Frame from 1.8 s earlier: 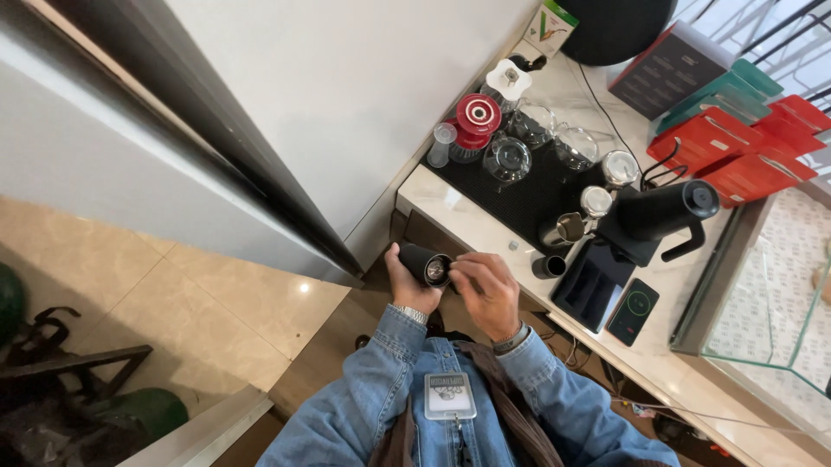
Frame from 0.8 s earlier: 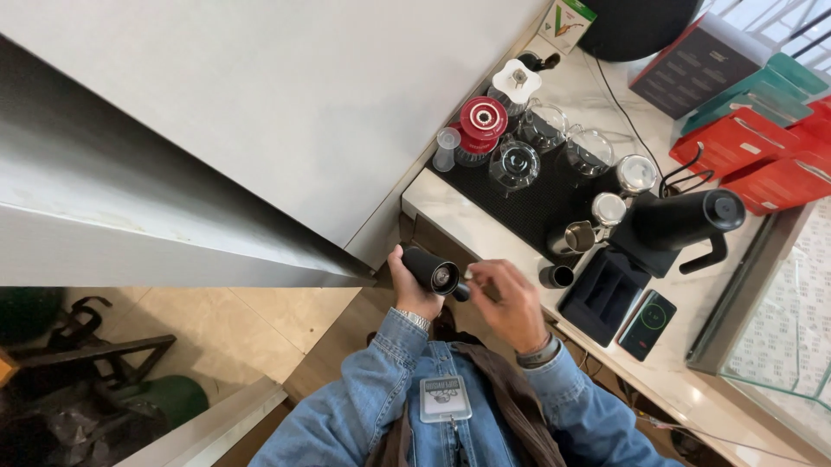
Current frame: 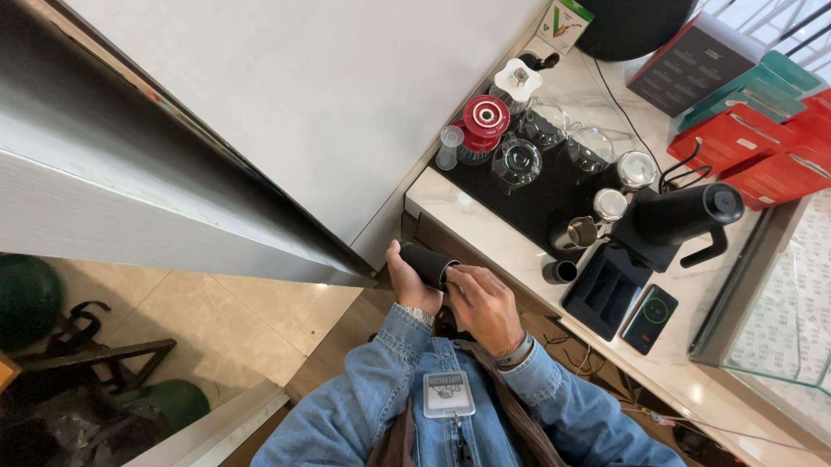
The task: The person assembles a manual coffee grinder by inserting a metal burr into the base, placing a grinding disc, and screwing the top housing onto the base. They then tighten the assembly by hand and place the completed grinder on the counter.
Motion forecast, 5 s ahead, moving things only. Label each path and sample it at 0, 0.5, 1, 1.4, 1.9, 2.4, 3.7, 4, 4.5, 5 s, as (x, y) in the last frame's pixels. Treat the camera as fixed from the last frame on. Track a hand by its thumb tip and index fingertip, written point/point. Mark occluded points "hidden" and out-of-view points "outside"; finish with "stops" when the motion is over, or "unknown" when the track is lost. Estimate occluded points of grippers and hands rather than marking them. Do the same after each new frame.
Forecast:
black cylindrical coffee grinder body: (427, 265) (423, 258) (429, 254) (421, 258) (422, 256) (423, 258) (423, 266) (426, 268) (427, 268) (446, 269)
left hand: (396, 231)/(414, 248) (389, 225)/(391, 231) (388, 228)/(387, 221) (388, 227)/(399, 238) (379, 226)/(384, 232) (391, 225)/(405, 231) (385, 231)/(397, 237) (395, 233)/(404, 245) (390, 228)/(391, 229) (408, 232)/(407, 230)
right hand: (451, 282)/(447, 274) (451, 278)/(455, 273) (461, 274)/(462, 265) (449, 277)/(451, 262) (448, 273)/(454, 273) (451, 264)/(453, 285) (453, 279)/(458, 278) (454, 287)/(459, 281) (450, 292)/(460, 282) (474, 281)/(469, 299)

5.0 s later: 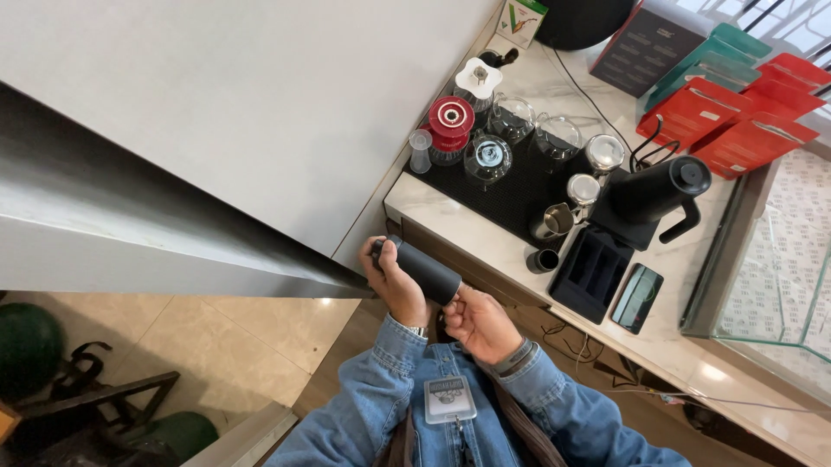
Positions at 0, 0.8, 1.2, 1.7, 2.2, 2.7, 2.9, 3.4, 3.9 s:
black cylindrical coffee grinder body: (423, 271) (440, 258) (453, 259) (462, 263) (465, 266) (479, 266) (483, 267) (467, 263) (465, 265)
left hand: (382, 239)/(382, 237) (398, 227)/(398, 228) (411, 228)/(407, 229) (424, 229)/(416, 226) (425, 234)/(421, 233) (447, 238)/(434, 233) (448, 240)/(438, 233) (422, 238)/(417, 234) (421, 232)/(414, 231)
right hand: (454, 280)/(451, 299) (467, 281)/(471, 276) (486, 271)/(478, 285) (490, 275)/(482, 289) (494, 287)/(492, 283) (501, 289)/(504, 281) (506, 290)/(504, 285) (497, 286)/(500, 279) (492, 284)/(488, 296)

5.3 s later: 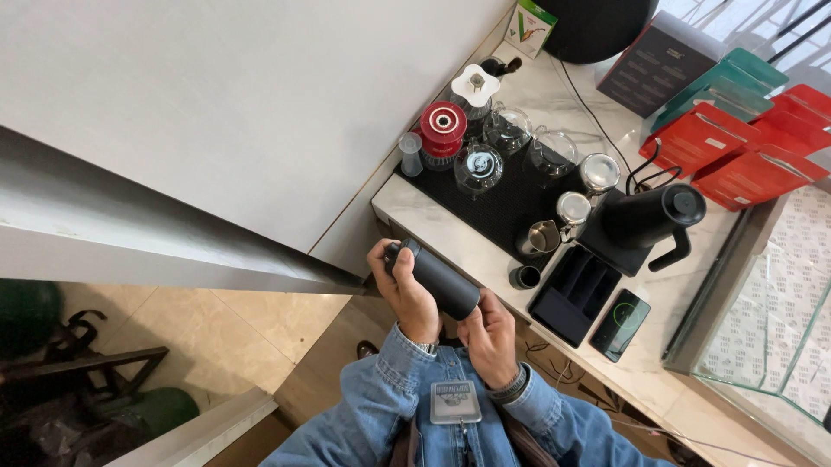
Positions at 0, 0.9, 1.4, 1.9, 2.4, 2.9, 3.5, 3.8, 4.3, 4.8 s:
black cylindrical coffee grinder body: (441, 280) (444, 284) (444, 284) (456, 279) (417, 280) (364, 301) (354, 304) (371, 289) (440, 240) (487, 229)
black grinder catch cup: (525, 278) (525, 278) (524, 277) (559, 314) (456, 330) (393, 336) (385, 344) (404, 336) (479, 286) (502, 273)
left hand: (403, 254)/(399, 250) (422, 246)/(409, 250) (421, 243)/(408, 249) (434, 231)/(423, 237) (392, 226)/(391, 242) (336, 246)/(339, 262) (330, 254)/(326, 265) (349, 243)/(345, 249) (411, 196)/(405, 204) (509, 198)/(490, 186)
right hand: (468, 301)/(465, 312) (474, 305)/(461, 281) (512, 287)/(535, 264) (562, 315)/(575, 270) (432, 338)/(467, 305) (381, 340)/(391, 319) (364, 345)/(396, 323) (409, 302)/(388, 318) (505, 265)/(479, 277) (514, 240)/(486, 264)

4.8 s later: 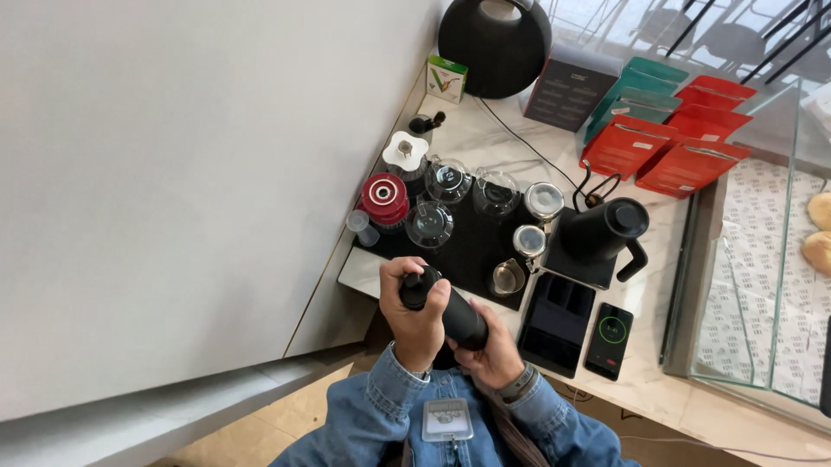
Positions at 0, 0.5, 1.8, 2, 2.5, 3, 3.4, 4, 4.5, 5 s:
black cylindrical coffee grinder body: (439, 302) (484, 282) (501, 219) (513, 190) (506, 110) (491, 128) (486, 129) (486, 129) (486, 129) hidden
black grinder catch cup: (470, 333) (493, 321) hidden hidden (499, 137) (485, 153) (479, 153) (479, 153) (479, 153) hidden
left hand: (441, 282)/(420, 274) (505, 300)/(503, 242) (511, 230)/(512, 205) (526, 204)/(524, 175) (514, 118)/(516, 95) (497, 136)/(498, 116) (501, 135)/(493, 86) (466, 296)/(467, 272) (325, 445)/(296, 418) outside
right hand: (473, 298)/(453, 328) (490, 279)/(485, 312) (533, 339)/(525, 339) (529, 335)/(521, 335) (529, 346)/(521, 345) (519, 346)/(511, 347) (500, 330)/(496, 335) (430, 266)/(411, 276) outside outside

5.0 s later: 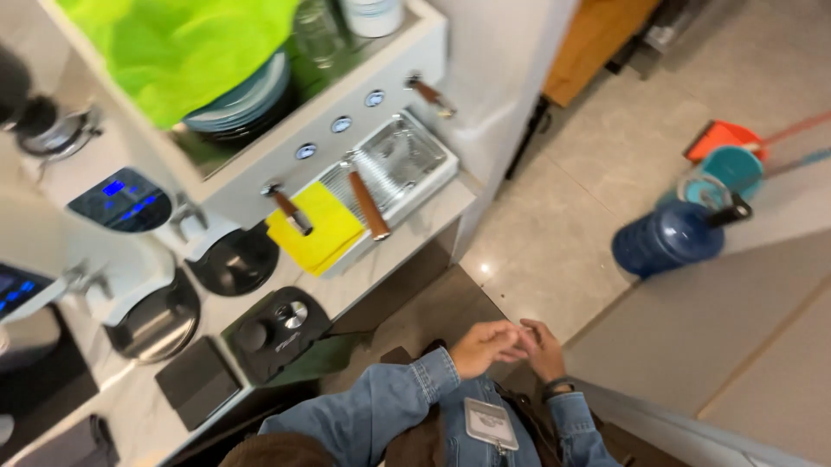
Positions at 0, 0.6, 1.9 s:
left hand: (517, 335)/(528, 338) (407, 251)/(403, 251) (206, 404)/(211, 406)
right hand: (523, 332)/(522, 322) (452, 301)/(451, 303) (170, 324)/(170, 309)

